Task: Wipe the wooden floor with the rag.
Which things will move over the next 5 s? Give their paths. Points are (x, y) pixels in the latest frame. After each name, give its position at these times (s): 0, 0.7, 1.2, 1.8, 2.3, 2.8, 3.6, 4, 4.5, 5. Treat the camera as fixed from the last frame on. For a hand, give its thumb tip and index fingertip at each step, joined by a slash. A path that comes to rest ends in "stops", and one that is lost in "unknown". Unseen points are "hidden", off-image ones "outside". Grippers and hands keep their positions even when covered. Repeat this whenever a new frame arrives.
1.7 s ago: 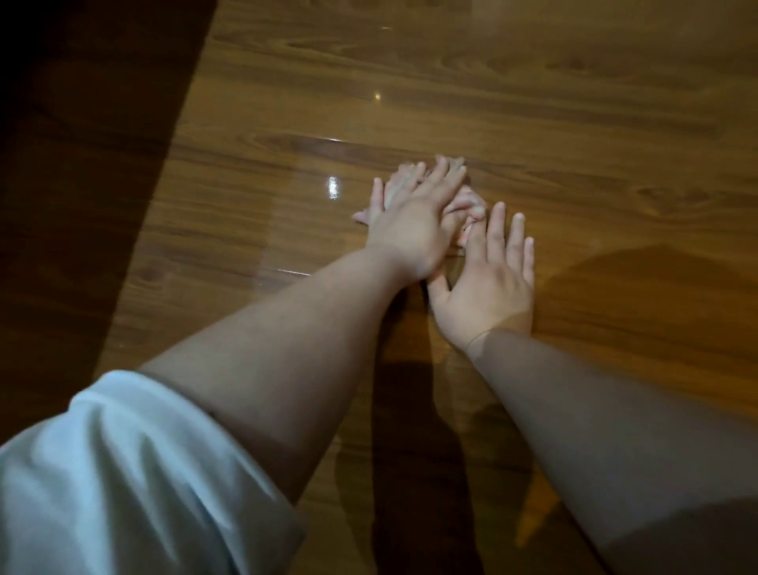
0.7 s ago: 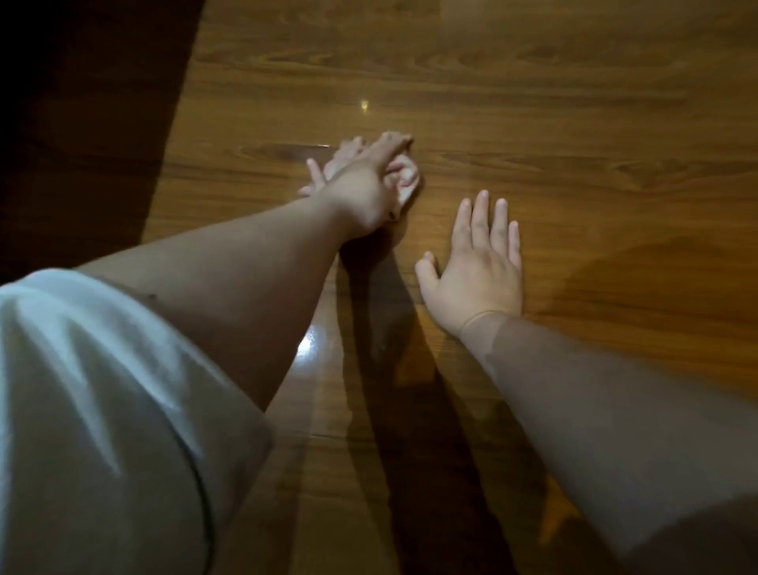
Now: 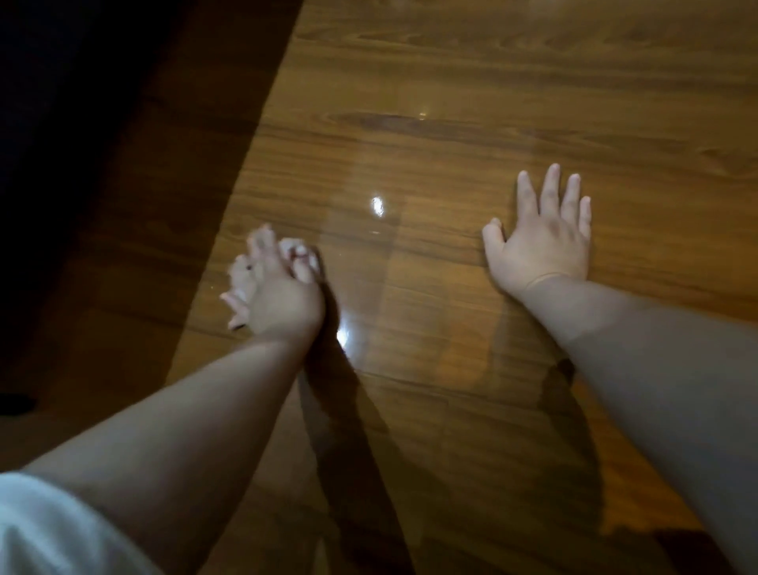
pale pink rag: (270, 280) (192, 286) (196, 275) (143, 317) (176, 373) (82, 396) (114, 338) (152, 211) (270, 119) (219, 91)
left hand: (295, 257)/(265, 223) (213, 270)/(187, 249) (225, 270)/(202, 238) (167, 312)/(135, 272) (207, 389)/(212, 338) (112, 375)/(73, 346) (137, 312)/(84, 302) (194, 205)/(148, 167) (295, 115)/(300, 86) (246, 92)/(232, 67)
right hand: (495, 218)/(529, 172) (341, 272)/(358, 226) (343, 273)/(367, 226) (341, 273)/(365, 224) (318, 277)/(320, 234) (265, 279)/(266, 241) (339, 219)/(367, 176) (332, 198)/(377, 162) (331, 196)/(375, 157) (330, 197)/(374, 155)

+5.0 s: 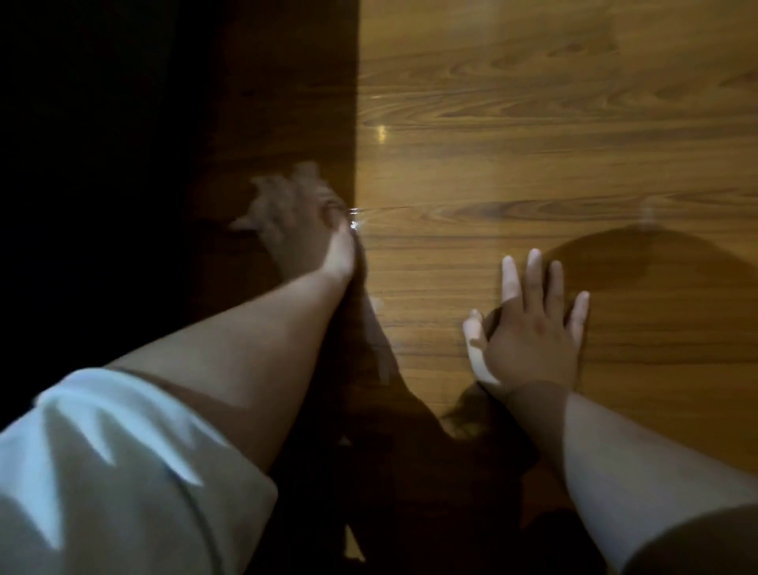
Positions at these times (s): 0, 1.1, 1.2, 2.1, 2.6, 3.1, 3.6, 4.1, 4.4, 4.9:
pale pink rag: (293, 207) (298, 189) (358, 177) (400, 170) (492, 139) (481, 129) (296, 135) (415, 110) (443, 124) (455, 150)
left hand: (329, 204)/(301, 176) (336, 192)/(299, 161) (391, 185)/(377, 149) (348, 233)/(331, 196) (351, 231)/(335, 188) (349, 231)/(333, 188) (348, 239)/(334, 199) (348, 232)/(336, 204) (353, 225)/(331, 191) (404, 240)/(369, 165)
right hand: (472, 312)/(512, 255) (474, 308)/(513, 253) (472, 309)/(509, 253) (383, 191)/(381, 156) (461, 177)/(488, 156) (455, 143)/(471, 107) (300, 151)/(268, 131) (400, 137)/(388, 101) (441, 148)/(420, 115) (461, 179)/(429, 148)

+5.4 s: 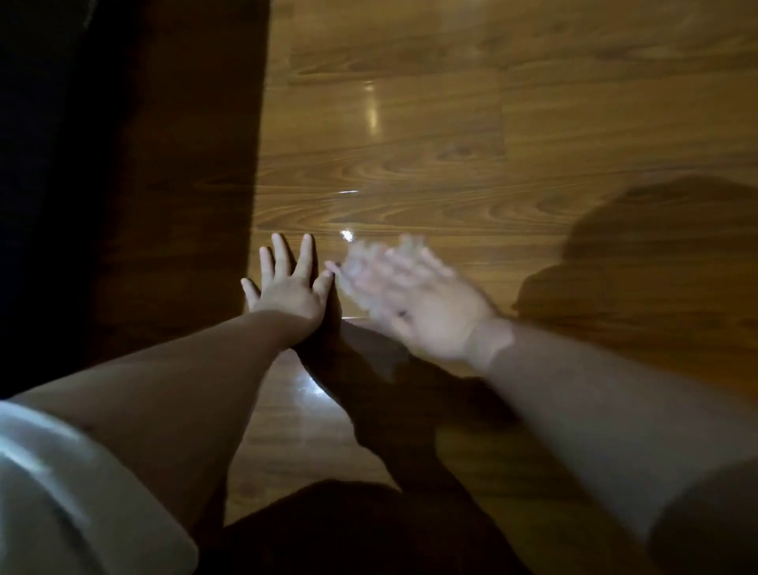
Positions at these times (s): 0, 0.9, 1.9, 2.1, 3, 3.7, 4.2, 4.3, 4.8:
pale pink rag: (388, 275) (490, 247) (703, 240) (510, 273) outside (660, 314) (700, 388) (564, 375) (510, 445)
left hand: (324, 269)/(306, 232) (333, 267)/(304, 232) (334, 267)/(305, 233) (347, 261)/(330, 222) (534, 228)/(546, 187) stops
right hand: (385, 304)/(360, 267) (463, 271)/(467, 219) (664, 246)/(690, 210) (491, 303)/(495, 268) (746, 346)/outside (605, 336)/(649, 284) (618, 387)/(690, 350) (523, 416)/(541, 353) (494, 487)/(502, 417)

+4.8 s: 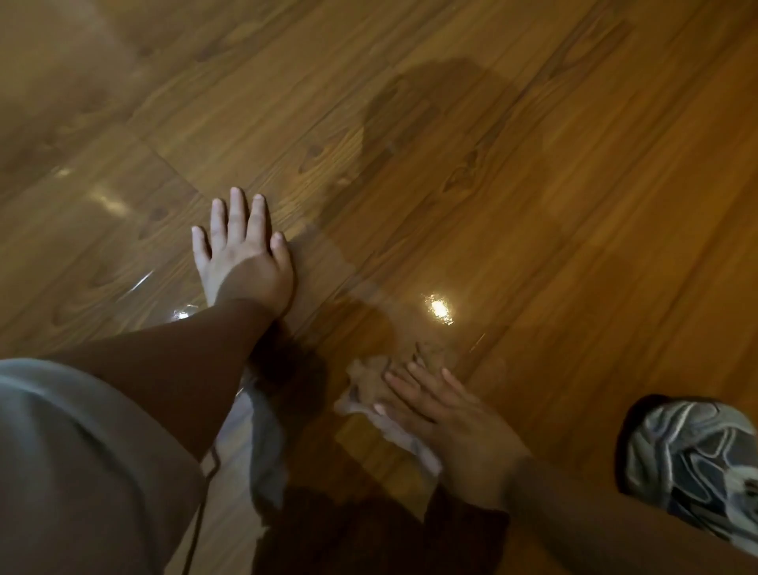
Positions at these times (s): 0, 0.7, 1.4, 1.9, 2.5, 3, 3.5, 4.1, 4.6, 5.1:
pale pink rag: (394, 402) (567, 244) (365, 211) (307, 189) (345, 116) (371, 93) (348, 67) (443, 33) (532, 28) (578, 48)
left hand: (272, 231)/(251, 194) (273, 232)/(251, 195) (272, 231)/(251, 194) (274, 230)/(252, 198) (274, 229)/(251, 194) (323, 294)/(262, 233) (315, 303)/(261, 227) (360, 239)/(286, 185) (410, 198)/(346, 119) (446, 170)/(390, 100)
right hand: (410, 440)/(371, 390) (536, 263)/(562, 228) (374, 247)/(343, 209) (327, 220)/(297, 205) (346, 139)/(316, 104) (372, 127)/(343, 86) (347, 96)/(323, 53) (442, 49)/(425, 12) (510, 46)/(511, 11) (557, 82)/(560, 36)

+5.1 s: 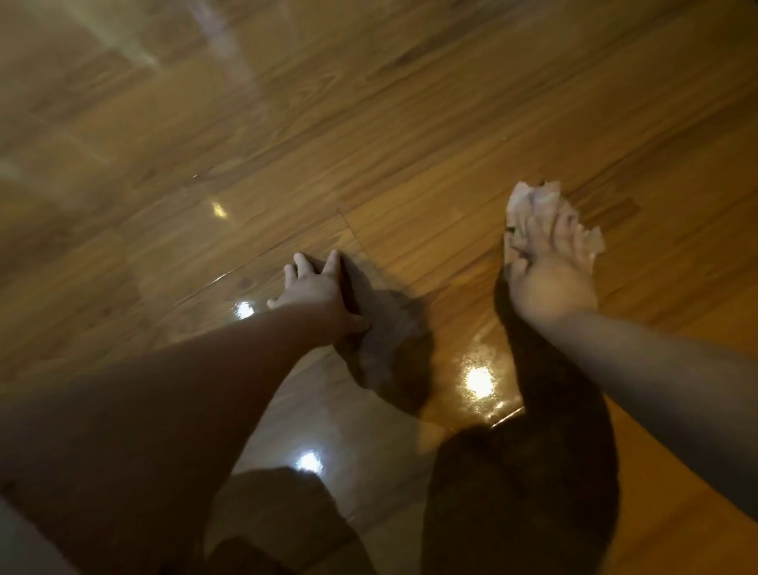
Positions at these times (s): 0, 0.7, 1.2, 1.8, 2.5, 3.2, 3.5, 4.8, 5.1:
pale pink rag: (548, 229) (477, 303) (526, 220) (463, 239) (479, 216) (555, 263) (397, 178) (568, 171) (612, 183)
left hand: (368, 326)/(335, 245) (390, 304)/(385, 228) (408, 308)/(405, 222) (409, 307)/(405, 221) (515, 250)/(514, 196) (571, 293)/(576, 269) (431, 189)/(416, 151) (605, 188)/(598, 143) (636, 207)/(651, 172)
right hand: (517, 260)/(534, 211) (476, 338)/(458, 293) (507, 247)/(505, 198) (477, 271)/(444, 235) (670, 236)/(714, 215) (673, 232)/(714, 211) (674, 236)/(706, 211) outside outside

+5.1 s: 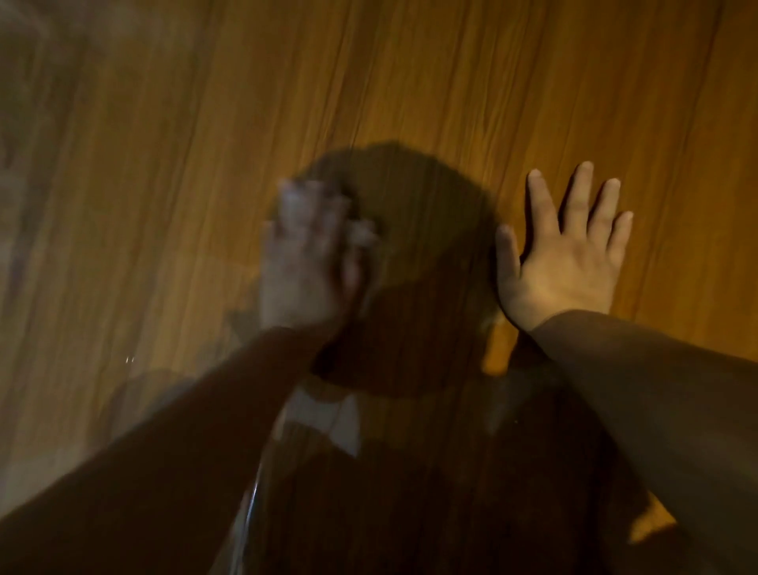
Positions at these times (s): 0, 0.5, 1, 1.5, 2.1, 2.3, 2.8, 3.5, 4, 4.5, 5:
pale pink rag: (319, 228) (333, 212) (362, 161) (378, 172) (354, 71) (363, 86) (489, 139) (509, 73) (625, 38) (483, 64) (507, 248)
left hand: (352, 245)/(338, 195) (360, 237)/(356, 186) (391, 194)/(394, 138) (395, 210)/(414, 162) (381, 91)/(379, 34) (400, 89)/(382, 50) (338, 107)/(308, 62) (337, 104)/(313, 57) (327, 100)/(302, 54) (340, 81)/(315, 22) (342, 88)/(314, 33)
right hand: (504, 219)/(541, 169) (498, 223)/(532, 170) (509, 222)/(545, 171) (508, 214)/(543, 164) (509, 217)/(543, 164) (507, 219)/(541, 169) (509, 219)/(542, 170) (475, 87)/(492, 21) (578, 47)/outside (450, 110)/(445, 44) (471, 291)/(480, 235)

